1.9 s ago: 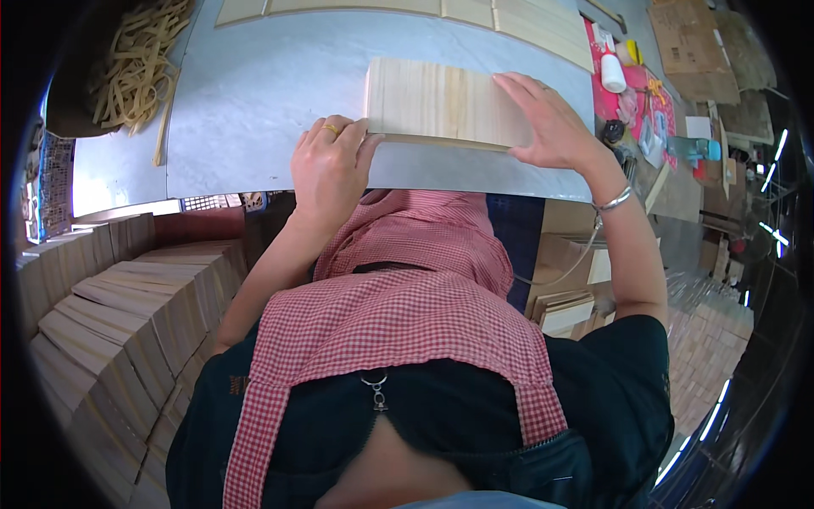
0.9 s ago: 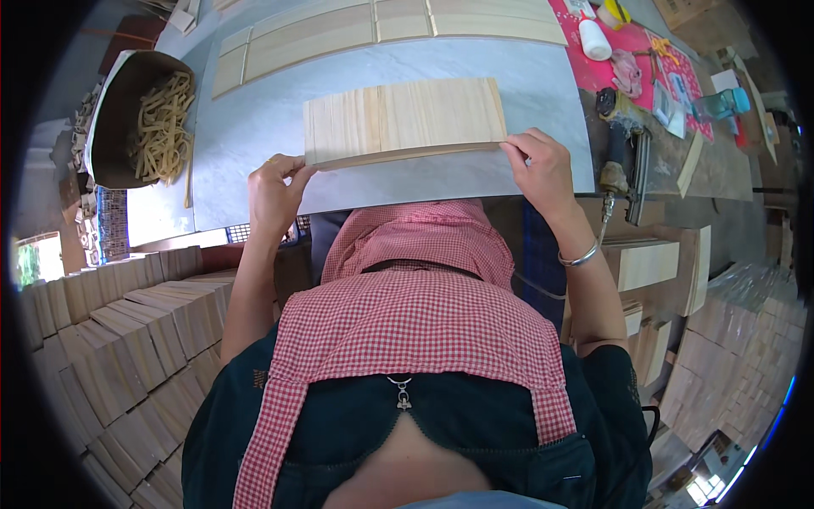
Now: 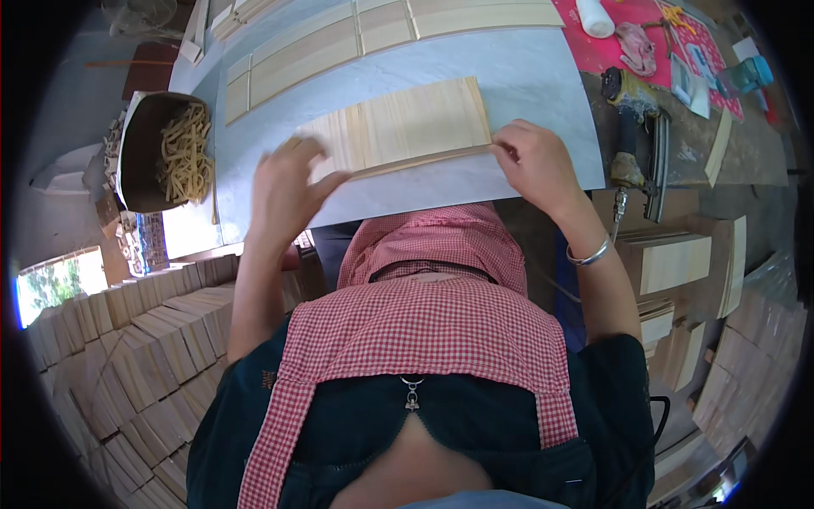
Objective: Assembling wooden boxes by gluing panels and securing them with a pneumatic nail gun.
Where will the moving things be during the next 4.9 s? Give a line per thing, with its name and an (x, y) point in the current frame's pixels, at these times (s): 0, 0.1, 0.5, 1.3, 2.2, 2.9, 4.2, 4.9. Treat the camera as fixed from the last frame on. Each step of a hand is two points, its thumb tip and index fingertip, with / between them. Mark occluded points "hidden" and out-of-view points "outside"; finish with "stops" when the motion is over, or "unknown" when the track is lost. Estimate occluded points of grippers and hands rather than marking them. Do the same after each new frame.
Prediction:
wooden box with base panel: (394, 127) (395, 127) (385, 137) (396, 133) (377, 140) (398, 124) (385, 124) (381, 118)
yellow pneumatic nail gun: (630, 125) (630, 125) (627, 107) (569, 156) (556, 130) (506, 125) (409, 155) (395, 147)
left hand: (347, 183)/(323, 166) (411, 171)/(382, 142) (460, 146)/(435, 125) (471, 139)/(459, 106) (334, 186)/(323, 150) (373, 171)/(357, 138) (374, 178)/(347, 137) (377, 180)/(348, 133)
right hand: (501, 148)/(501, 145) (532, 130)/(531, 108) (618, 114)/(645, 112) (558, 184)/(575, 183) (544, 171)/(562, 167) (499, 167)/(517, 159) (413, 207)/(427, 175) (401, 197)/(418, 165)

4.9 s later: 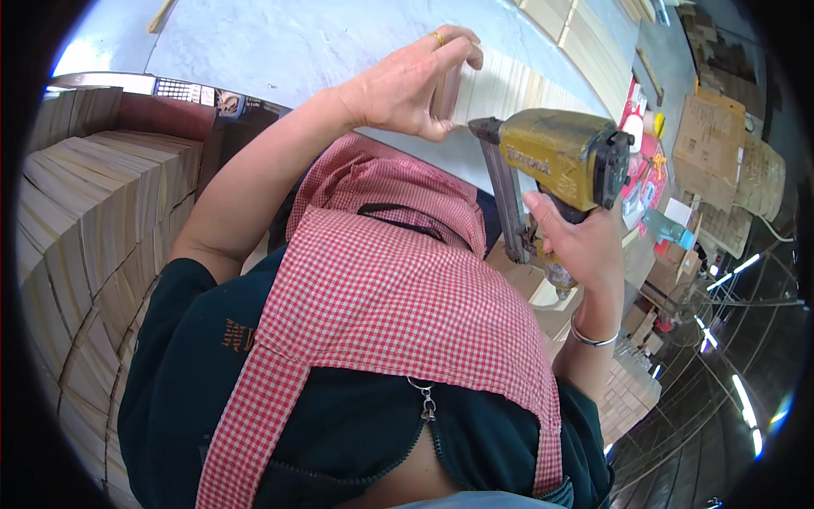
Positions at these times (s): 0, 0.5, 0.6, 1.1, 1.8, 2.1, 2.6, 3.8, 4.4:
wooden box with base panel: (519, 94) (434, 45) (435, 46) (443, 62) (444, 67) (445, 74) (441, 92) (438, 80) (484, 91)
yellow pneumatic nail gun: (557, 163) (566, 186) (574, 198) (529, 209) (549, 206) (548, 203) (574, 214) (601, 189) (587, 188)
left hand: (440, 121)/(474, 66) (403, 139)/(397, 102) (386, 27)/(380, 2) outside outside outside (419, 110)/(495, 28) (501, 127)/(516, 57) (457, 102)/(478, 50)
right hand: (529, 201)/(545, 180) (543, 222)/(558, 198) (550, 230)/(564, 208) (496, 243)/(533, 208) (508, 242)/(538, 211) (510, 236)/(535, 206) (547, 235)/(555, 229) (576, 208)/(580, 210) (563, 210)/(572, 204)

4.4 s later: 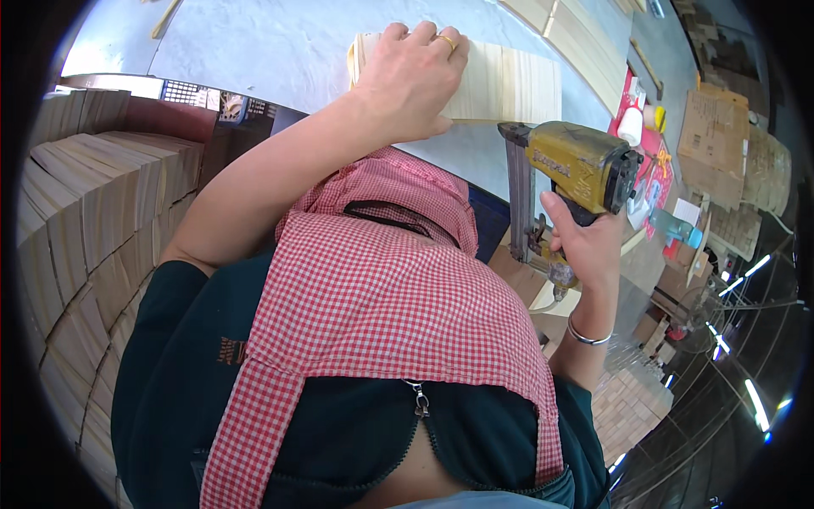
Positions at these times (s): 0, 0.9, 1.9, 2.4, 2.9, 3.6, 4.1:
wooden box with base panel: (464, 80) (467, 82) (440, 77) (438, 66) (417, 60) (343, 42) (222, 79)
yellow pneumatic nail gun: (575, 169) (574, 162) (501, 157) (509, 132) (484, 101) (618, 179) hidden
left hand: (439, 93)/(454, 40) (436, 104)/(454, 44) (383, 115)/(368, 22) (383, 116)/(368, 22) (385, 120)/(365, 25) (254, 106)/(269, 100) (251, 173)/(231, 159)
right hand: (550, 194)/(561, 188) (540, 186)/(554, 189) (450, 204)/(478, 169) (454, 180)/(487, 144) (451, 151)/(477, 115) (601, 192)/(618, 183) (582, 156)/(600, 145)

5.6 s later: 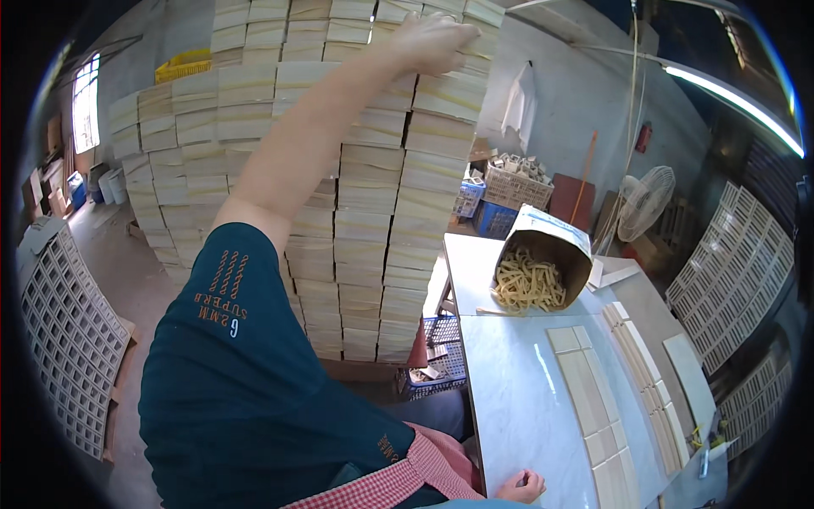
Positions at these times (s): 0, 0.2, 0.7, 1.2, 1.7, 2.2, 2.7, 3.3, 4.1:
grooved wooden strip (box frame): (589, 420) (589, 420) (596, 411) (592, 416) (587, 416) (590, 412) (543, 420) (536, 419) (537, 402)
right hand: (522, 476)/(523, 475) (522, 478)/(522, 479) (586, 490)/(603, 481) outside/(596, 504) outside (581, 482)/(588, 475) (527, 468)/(537, 466) (514, 447)/(522, 449) (508, 422)/(514, 410)

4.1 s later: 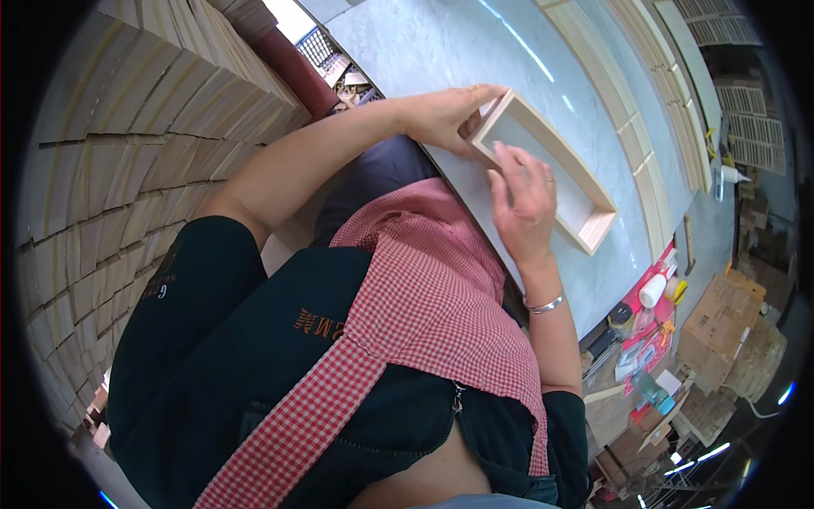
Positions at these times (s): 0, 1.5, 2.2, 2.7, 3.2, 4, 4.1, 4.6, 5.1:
grooved wooden strip (box frame): (543, 172) (511, 171) (520, 165) (516, 166) (505, 160) (527, 189) stops
tan tape strip: hidden (577, 93) (544, 125) (541, 126) (495, 125) hidden hidden hidden hidden
left hand: (472, 157)/(507, 93) (437, 135)/(493, 77) (435, 121)/(484, 65) (433, 124)/(476, 79) (441, 128)/(481, 73) (446, 148)/(497, 96) (450, 147)/(498, 97) (464, 133)/(473, 126) (399, 177)/(396, 173)
right hand: (498, 171)/(500, 152) (556, 94)/(563, 100) (480, 94)/(480, 92) (472, 98)/(472, 95) (409, 151)/(409, 148) (559, 264)/(573, 242) (559, 265)/(573, 246) (571, 268)/(582, 252) (517, 327)/(509, 327)

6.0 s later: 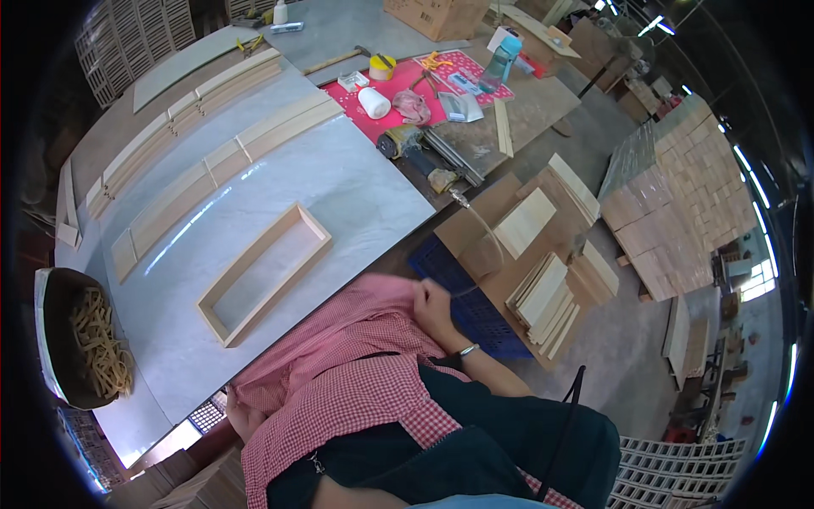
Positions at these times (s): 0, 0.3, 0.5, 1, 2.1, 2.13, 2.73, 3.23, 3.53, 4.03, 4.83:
left hand: (231, 385)/(237, 374) (214, 419)/(211, 404) (216, 400)/(222, 398) (263, 378)/(257, 373) (212, 400)/(207, 421) (215, 395)/(208, 415) (265, 315)/(251, 318) (294, 292)/(285, 291) (268, 416)/(262, 417) (228, 342)/(227, 335) (233, 337)/(223, 336)
right hand: (406, 295)/(410, 300) (376, 285)/(381, 286) (385, 284)/(392, 288) (365, 271)/(366, 258) (411, 317)/(421, 318) (414, 322)/(425, 324) (377, 299)/(381, 295) (418, 312)/(425, 310) (420, 280)/(421, 274) (345, 230)/(342, 231) (367, 116)/(377, 103)

